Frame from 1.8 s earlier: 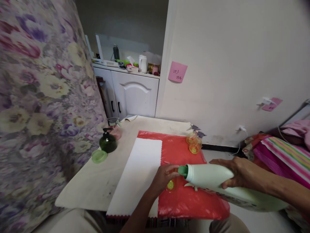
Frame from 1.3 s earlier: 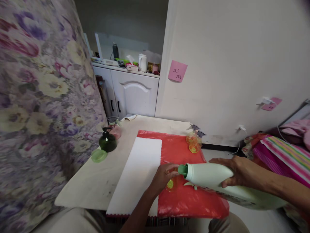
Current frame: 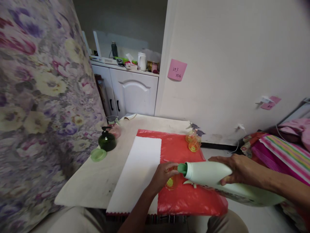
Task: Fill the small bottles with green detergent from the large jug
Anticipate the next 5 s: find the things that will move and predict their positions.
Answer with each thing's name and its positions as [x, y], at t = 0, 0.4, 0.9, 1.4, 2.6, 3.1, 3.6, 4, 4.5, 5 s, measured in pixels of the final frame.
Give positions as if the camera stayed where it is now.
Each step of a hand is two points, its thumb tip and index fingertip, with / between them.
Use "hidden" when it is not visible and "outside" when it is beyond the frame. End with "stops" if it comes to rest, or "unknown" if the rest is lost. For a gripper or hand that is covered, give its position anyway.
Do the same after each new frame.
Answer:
large pale green detergent jug: [231, 184] [231, 184] [231, 184] [231, 183] [231, 184] [231, 184] [231, 183] [230, 186] [229, 190] [235, 188]
left hand: [180, 172]/[182, 167] [180, 172]/[182, 167] [180, 172]/[182, 167] [180, 172]/[182, 167] [180, 171]/[183, 168] [180, 171]/[183, 167] [181, 172]/[183, 168] [180, 171]/[183, 167] [180, 170]/[182, 166] [179, 174]/[180, 161]
right hand: [221, 184]/[208, 162] [221, 184]/[209, 162] [222, 185]/[209, 163] [221, 184]/[209, 165] [221, 183]/[209, 163] [222, 182]/[209, 162] [221, 179]/[212, 163] [222, 184]/[210, 163] [223, 189]/[212, 167] [233, 181]/[226, 160]

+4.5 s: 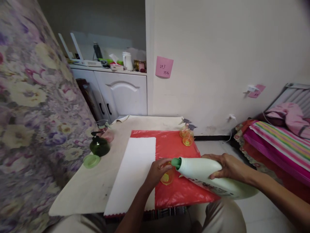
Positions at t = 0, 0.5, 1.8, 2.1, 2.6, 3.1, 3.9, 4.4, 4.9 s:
large pale green detergent jug: [216, 179] [222, 176] [74, 183] [55, 186] [57, 181] [64, 181] stops
grey and green spray head with tube: [184, 175] [184, 175] [184, 175] [184, 175] [184, 175] [184, 175] [185, 169] [209, 160] hidden
left hand: [172, 166]/[174, 162] [172, 170]/[173, 157] [160, 190]/[158, 173] [162, 198]/[158, 174] [160, 189]/[159, 171] [161, 184]/[158, 169] stops
right hand: [211, 178]/[201, 159] [220, 170]/[214, 151] [92, 179]/[105, 155] [68, 187]/[84, 162] [73, 193]/[88, 164] [175, 177]/[173, 175] [184, 169]/[185, 165] [207, 162]/[205, 159] unknown

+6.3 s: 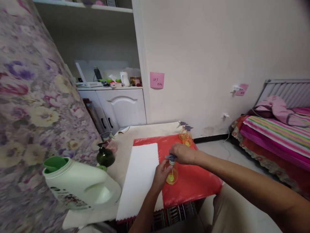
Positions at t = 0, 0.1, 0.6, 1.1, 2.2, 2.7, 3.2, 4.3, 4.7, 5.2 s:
right hand: [174, 158]/[173, 157] [174, 158]/[173, 157] [173, 155]/[173, 155] [171, 158]/[172, 156] [187, 154]/[179, 156] [174, 165]/[171, 160] [174, 166]/[175, 163] [172, 165]/[176, 164] [174, 167]/[175, 162] [174, 165]/[173, 162]

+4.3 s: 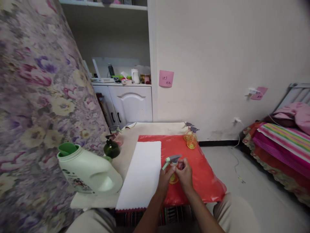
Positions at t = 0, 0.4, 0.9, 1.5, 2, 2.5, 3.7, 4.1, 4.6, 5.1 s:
right hand: [173, 164]/[178, 164] [175, 167]/[176, 161] [175, 164]/[175, 161] [172, 164]/[176, 161] [175, 165]/[173, 158] [173, 165]/[177, 161] [175, 166]/[174, 160] stops

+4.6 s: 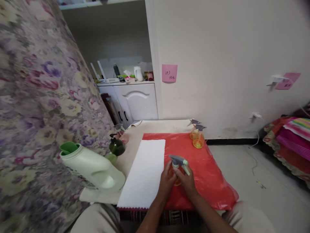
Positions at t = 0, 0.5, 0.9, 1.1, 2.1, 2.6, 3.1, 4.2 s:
small round yellow bottle: [176, 176] [177, 175] [177, 176] [176, 176] [176, 175] [178, 175] [178, 175] [182, 167]
grey and green spray head with tube: [178, 161] [179, 161] [179, 161] [179, 161] [179, 161] [180, 161] [179, 160] [180, 152]
left hand: [178, 172]/[173, 159] [178, 173]/[174, 161] [178, 174]/[174, 162] [179, 175]/[173, 160] [180, 181]/[172, 163] [181, 182]/[173, 163] [179, 182]/[172, 163] [175, 175]/[169, 159]
right hand: [175, 167]/[176, 160] [175, 167]/[175, 161] [175, 167]/[176, 162] [175, 169]/[177, 161] [176, 167]/[175, 163] [178, 184]/[176, 164] [177, 184]/[176, 161] [180, 174]/[182, 157]

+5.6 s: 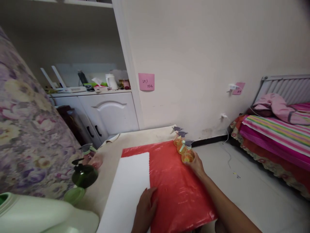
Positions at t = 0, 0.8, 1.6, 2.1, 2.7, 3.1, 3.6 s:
left hand: [154, 200]/[155, 190] [154, 199]/[155, 190] [155, 199]/[156, 190] [153, 200]/[156, 190] [154, 200]/[156, 191] [151, 195]/[154, 188] [142, 212]/[142, 197]

